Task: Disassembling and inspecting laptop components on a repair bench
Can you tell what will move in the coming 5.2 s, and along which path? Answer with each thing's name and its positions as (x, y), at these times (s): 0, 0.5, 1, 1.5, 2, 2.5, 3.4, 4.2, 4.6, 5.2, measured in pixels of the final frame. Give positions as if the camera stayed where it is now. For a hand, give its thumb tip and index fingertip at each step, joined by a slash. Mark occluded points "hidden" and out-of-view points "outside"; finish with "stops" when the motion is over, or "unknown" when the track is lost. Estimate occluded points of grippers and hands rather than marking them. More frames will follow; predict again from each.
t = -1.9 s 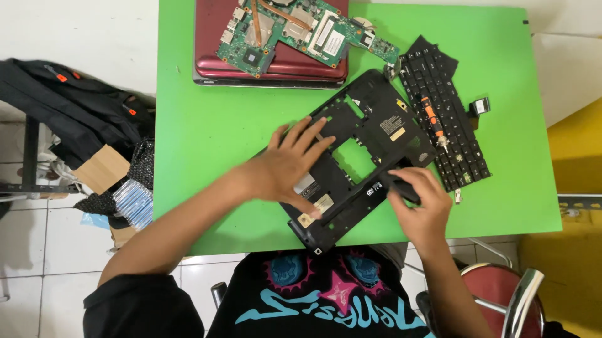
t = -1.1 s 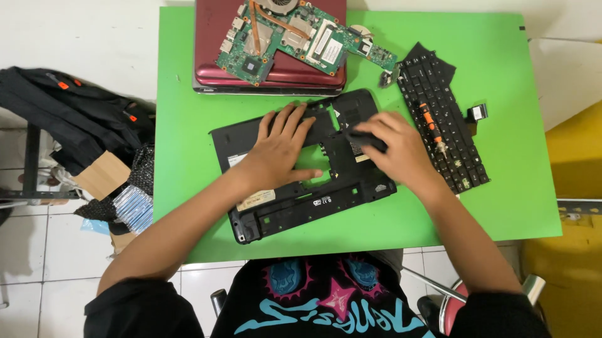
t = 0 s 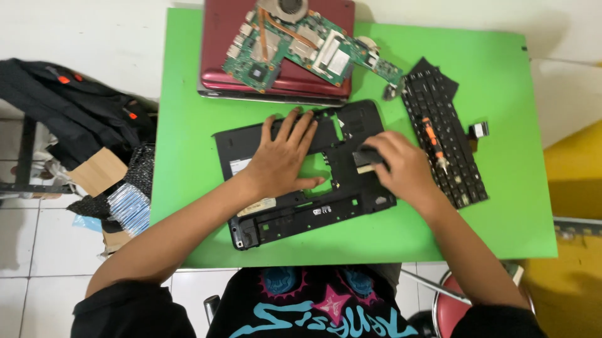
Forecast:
small black cleaning cloth: (370, 156) (345, 154) (320, 124) (301, 141) (307, 137) (304, 140) (305, 128) (299, 140) (299, 142) (312, 137)
left hand: (319, 181)/(313, 124) (325, 188)/(311, 112) (315, 171)/(301, 96) (302, 168)/(300, 112) (306, 163)/(299, 109) (304, 165)/(301, 111) (291, 166)/(286, 115) (284, 162)/(283, 121) stops
right hand: (374, 163)/(366, 141) (352, 159)/(341, 145) (331, 129)/(330, 118) (310, 151)/(306, 150) (321, 146)/(311, 146) (319, 151)/(307, 145) (313, 135)/(302, 120) (295, 147)/(291, 150) (299, 147)/(296, 143) (318, 147)/(309, 141)

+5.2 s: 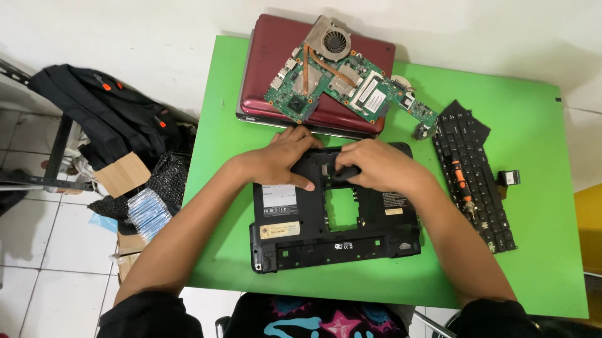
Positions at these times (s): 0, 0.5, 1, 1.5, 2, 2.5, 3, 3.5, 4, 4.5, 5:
black laptop bottom case: (335, 207) (353, 199) (354, 200) (354, 202) (353, 201) (351, 204) (352, 205) (351, 204) stops
small black cleaning cloth: (345, 172) (351, 157) (340, 218) (325, 205) (294, 138) (312, 166) (288, 244) (275, 146) (284, 265) (274, 267) (279, 238)
left hand: (316, 192)/(318, 151) (333, 183)/(335, 147) (305, 204)/(307, 150) (296, 181)/(307, 148) (270, 197)/(261, 142) (272, 193)/(272, 147) (273, 195)/(271, 148) (271, 195)/(262, 138) (273, 195)/(268, 141) (278, 184)/(293, 153) (288, 180)/(289, 150)
right hand: (350, 182)/(342, 175) (348, 163)/(344, 154) (341, 225)/(330, 220) (324, 211)/(315, 202) (301, 146)/(294, 139) (322, 179)/(314, 161) (294, 241)/(277, 234) (280, 148)/(273, 145) (284, 268)/(274, 256) (288, 261)/(263, 258) (290, 237)/(276, 225)

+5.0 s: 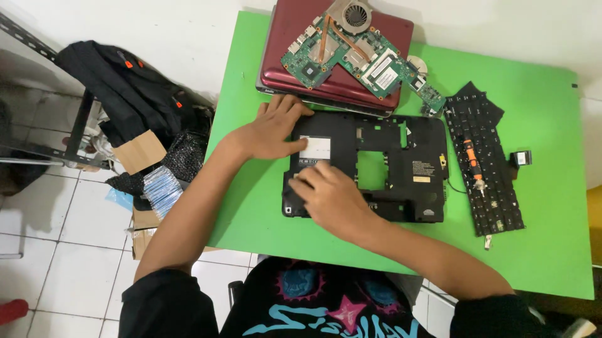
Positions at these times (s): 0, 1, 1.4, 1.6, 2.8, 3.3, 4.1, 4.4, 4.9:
small black cleaning cloth: (296, 198) (298, 196) (291, 215) (294, 215) hidden hidden (324, 206) (324, 208) (315, 218)
left hand: (305, 146)/(307, 118) (309, 152)/(308, 118) (310, 151)/(310, 119) (309, 152)/(309, 119) (352, 152)/(359, 131) (362, 152)/(359, 129) (357, 153)/(352, 132) (358, 156)/(351, 132) (358, 154)/(356, 130)
right hand: (306, 198)/(293, 185) (304, 187)/(285, 183) (301, 202)/(280, 207) (305, 212)/(289, 209) (329, 209)/(318, 205) (325, 205)/(318, 208) (331, 216)/(326, 203) (327, 216)/(324, 203) (315, 225)/(318, 211)

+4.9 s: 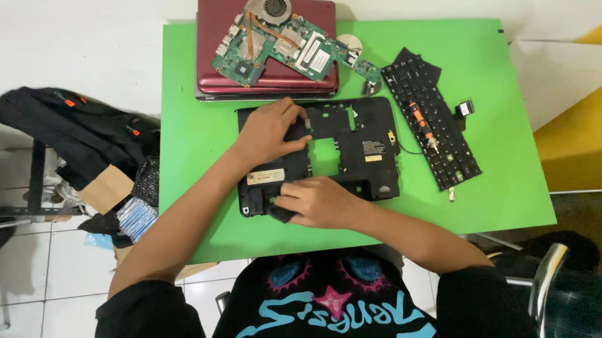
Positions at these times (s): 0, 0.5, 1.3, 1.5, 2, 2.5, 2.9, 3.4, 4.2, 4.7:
small black cleaning cloth: (280, 212) (296, 216) (299, 213) (303, 207) (306, 215) (312, 222) (310, 207) (318, 206) (353, 190) (322, 217)
left hand: (310, 141)/(303, 118) (312, 140)/(304, 118) (310, 138)/(305, 119) (312, 141)/(302, 120) (310, 139)/(303, 119) (309, 139)/(302, 119) (311, 140)/(302, 119) (309, 140)/(303, 121) (313, 190)/(319, 171) (309, 164)/(317, 172)
right hand: (281, 220)/(282, 205) (293, 226)/(289, 208) (300, 221)/(292, 201) (297, 212)/(297, 197) (296, 220)/(295, 206) (304, 235)/(301, 216) (304, 214)/(308, 199) (311, 212)/(315, 200) (344, 197)/(342, 185) (327, 215)/(316, 211)

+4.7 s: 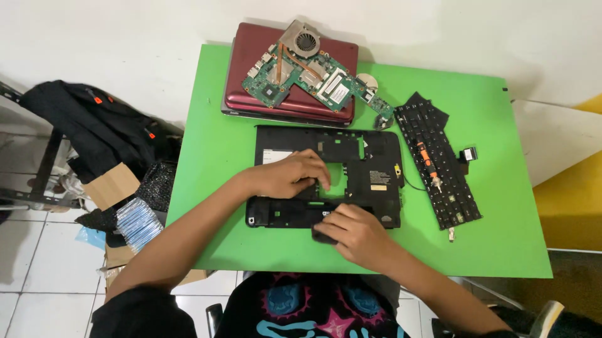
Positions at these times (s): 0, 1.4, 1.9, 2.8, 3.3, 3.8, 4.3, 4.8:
small black cleaning cloth: (324, 235) (337, 240) (342, 241) (338, 240) (347, 229) (348, 221) (381, 204) (402, 165)
left hand: (318, 182)/(324, 191) (328, 204)/(316, 193) (329, 205)/(315, 193) (323, 200)/(308, 188) stops
right hand: (329, 233)/(319, 228) (333, 241)/(329, 230) (339, 239)/(333, 231) (337, 240)/(331, 229) (347, 232)/(344, 217) (353, 220)/(347, 210) (384, 205)/(376, 193) (398, 170)/(392, 157)

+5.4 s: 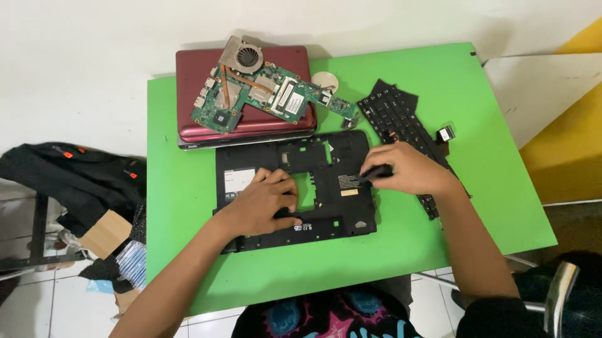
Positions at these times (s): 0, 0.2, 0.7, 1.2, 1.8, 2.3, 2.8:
black laptop bottom case: (295, 192) (297, 192) (283, 175) (268, 181) (288, 206) (286, 218) (285, 217)
small black cleaning cloth: (376, 173) (379, 155) (413, 138) (383, 158) (397, 193) (384, 212) (308, 182)
left hand: (299, 223)/(286, 213) (300, 223)/(288, 215) (264, 192)/(269, 210) (220, 151)/(244, 167) (221, 128)/(250, 146) (255, 179)/(257, 165) (279, 178)/(280, 157)
right hand: (372, 177)/(362, 171) (370, 157)/(367, 150) (411, 145)/(400, 122) (373, 173)/(362, 164) (384, 213)/(384, 204) (368, 226)/(378, 231) (299, 191)/(290, 174)

